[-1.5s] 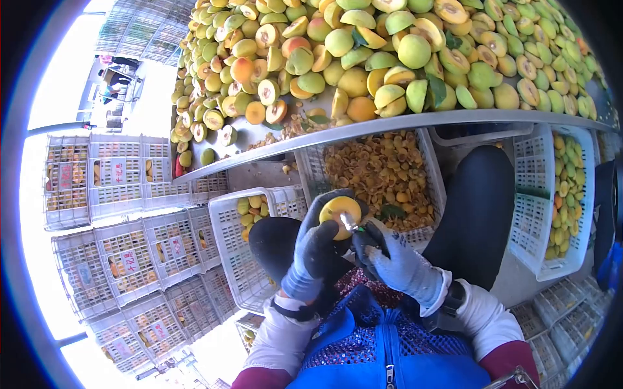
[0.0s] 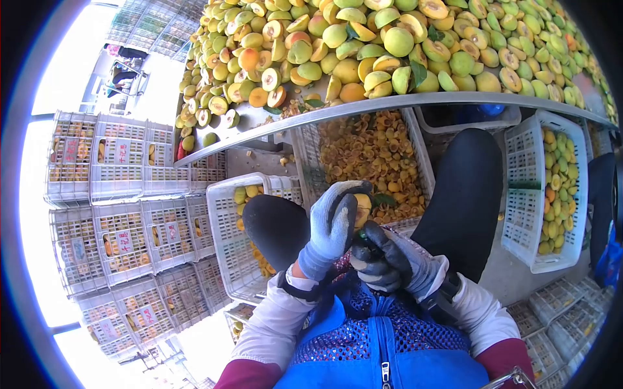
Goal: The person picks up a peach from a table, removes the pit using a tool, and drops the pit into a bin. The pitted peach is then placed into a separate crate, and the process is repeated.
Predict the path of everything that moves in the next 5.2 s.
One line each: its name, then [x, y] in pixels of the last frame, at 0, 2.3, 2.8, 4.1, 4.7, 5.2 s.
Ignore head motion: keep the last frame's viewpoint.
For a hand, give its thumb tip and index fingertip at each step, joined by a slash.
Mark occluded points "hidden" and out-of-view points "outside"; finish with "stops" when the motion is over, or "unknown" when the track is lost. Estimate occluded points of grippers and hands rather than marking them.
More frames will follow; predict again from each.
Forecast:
green-handled pitting tool: [361, 234] hidden [348, 231] [364, 215] [373, 183] [358, 208]
yellow peach half: [358, 209] hidden [337, 217] hidden hidden hidden
green peach half: hidden [281, 104] [281, 104] [281, 104] [307, 122] [341, 199]

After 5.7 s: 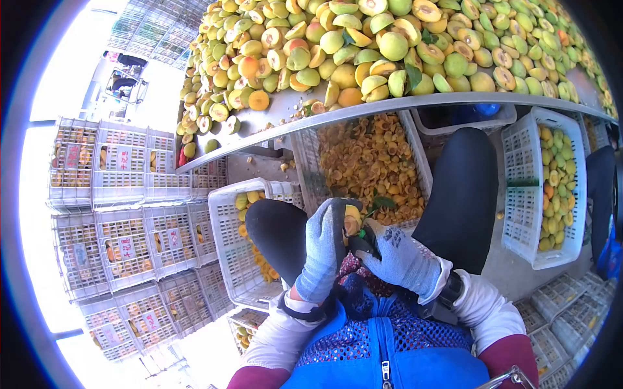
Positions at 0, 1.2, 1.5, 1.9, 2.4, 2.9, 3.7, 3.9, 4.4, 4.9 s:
green-handled pitting tool: [361, 234] [372, 221] [373, 205] [378, 195] [352, 200] [358, 224] [369, 194] [372, 195] [370, 182] hidden
green peach half: [350, 221] [310, 212] hidden hidden hidden hidden hidden hidden hidden hidden
orange peach half: [258, 100] [258, 100] [258, 100] [268, 102] [344, 189] [350, 207] hidden hidden hidden hidden
green peach half: [232, 124] [232, 124] [232, 124] [232, 124] [232, 124] [232, 124] [232, 124] [230, 124] [321, 167] [334, 205]
left hand: [339, 203]/[355, 206] [290, 196]/[303, 193] [229, 161]/[220, 159] [272, 101]/[263, 95] [331, 174]/[346, 171] [338, 190]/[352, 187] [229, 165]/[225, 163] [231, 120]/[220, 123] [317, 174]/[314, 144] [323, 214]/[318, 194]
right hand: [357, 250]/[366, 232] [376, 205]/[377, 226] [377, 194]/[369, 212] [382, 187]/[369, 201] [349, 211]/[354, 204] [357, 229]/[353, 238] [371, 187]/[360, 208] [373, 185]/[362, 204] [374, 184]/[361, 193] [351, 208]/[340, 206]

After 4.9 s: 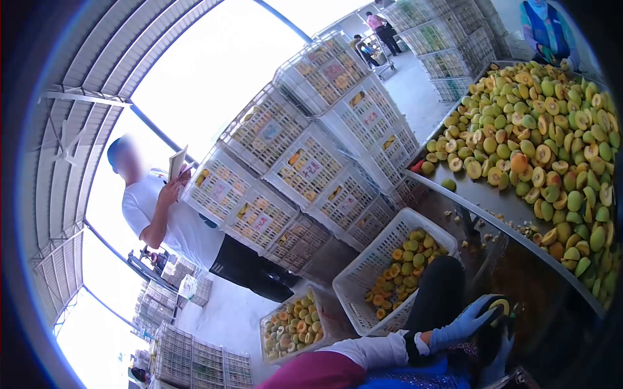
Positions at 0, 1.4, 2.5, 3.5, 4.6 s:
green-handled pitting tool: hidden [493, 336] [486, 343] [502, 345] [513, 327]
green peach half: [499, 310] [493, 324] [493, 331] [492, 330] hidden
left hand: [498, 311]/[503, 296] [498, 309]/[502, 313] [497, 317]/[500, 319] [501, 318]/[501, 321] [504, 166]/[495, 162]
right hand: [505, 321]/[500, 313] [482, 346]/[495, 341] [479, 350]/[476, 345] [511, 342]/[497, 358] [518, 321]/[504, 326]

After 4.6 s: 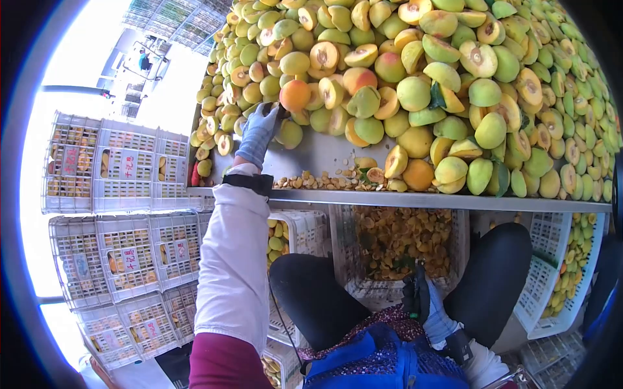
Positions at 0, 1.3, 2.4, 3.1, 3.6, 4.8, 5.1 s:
green-handled pitting tool: [419, 277] [427, 311] [391, 352] [393, 344] [394, 342] [414, 370] [411, 341]
large yellow peach half: hidden [408, 377] [389, 380] [393, 366] [400, 363] [393, 379] [297, 350]
brown peach pit: hidden hidden hidden hidden hidden [416, 357] [410, 319]
left hand: [277, 106]/[267, 105] [370, 341]/[381, 304] [381, 335]/[386, 325] [388, 326]/[391, 319] [390, 325]/[393, 317] [387, 337]/[401, 324] [273, 310]/[282, 296]
right hand: [420, 268]/[406, 282] [410, 331]/[412, 308] [387, 365]/[396, 350] [390, 357]/[387, 345] [393, 354]/[391, 345] [419, 360]/[406, 380] [421, 331]/[410, 357]

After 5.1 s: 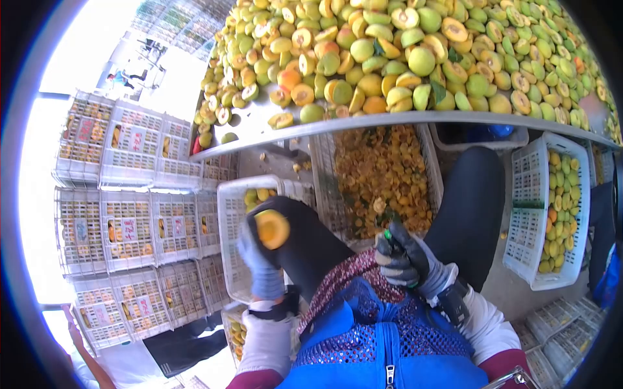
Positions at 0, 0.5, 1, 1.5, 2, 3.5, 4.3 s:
green-handled pitting tool: [386, 233] [387, 217] [398, 189] [389, 201] [375, 242] [385, 249] [392, 224]
yellow-green peach half: [280, 121] [287, 113] [354, 159] [364, 211] [366, 229] [381, 230] hidden
left hand: [256, 216]/[266, 208] [308, 113]/[290, 117] [361, 174]/[347, 134] [355, 189]/[357, 180] [354, 212]/[367, 212] [379, 212]/[389, 212] [273, 129]/[262, 128]
right hand: [395, 223]/[390, 253] [392, 207]/[382, 234] [400, 199]/[389, 198] [376, 220]/[381, 211] [370, 258]/[378, 242] [391, 236]/[394, 266] [393, 210]/[382, 229]

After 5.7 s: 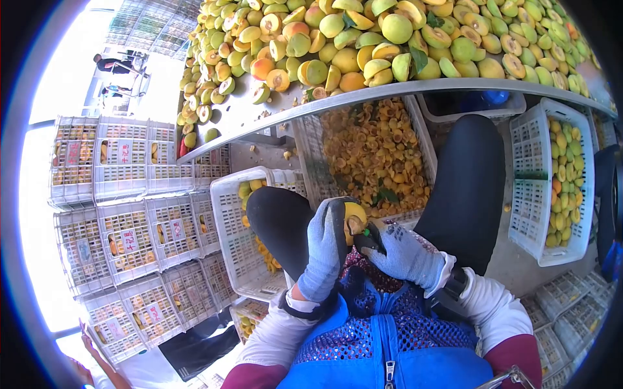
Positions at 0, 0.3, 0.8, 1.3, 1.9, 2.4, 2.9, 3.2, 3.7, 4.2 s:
green-handled pitting tool: [364, 232] [362, 227] [367, 229] [365, 231] [367, 233] [368, 221] [371, 232] [372, 241] [371, 231] [386, 211]
green peach half: [354, 218] [353, 214] [361, 213] [358, 215] [361, 217] [360, 206] [366, 210] [365, 215] [366, 214] [309, 214]
left hand: [336, 203]/[350, 202] [334, 203]/[344, 195] [345, 198]/[354, 196] [347, 199]/[353, 203] [349, 202]/[355, 202] [356, 193]/[362, 191] [364, 197]/[373, 190] [368, 204]/[377, 195] [353, 189]/[377, 195] [280, 196]/[293, 192]
right hand: [362, 249]/[366, 230] [360, 243]/[361, 232] [364, 246]/[372, 223] [362, 248]/[364, 229] [364, 249]/[365, 227] [363, 233]/[359, 237] [377, 226]/[376, 254] [374, 228]/[383, 257] [375, 219]/[386, 244] [395, 200]/[377, 221]

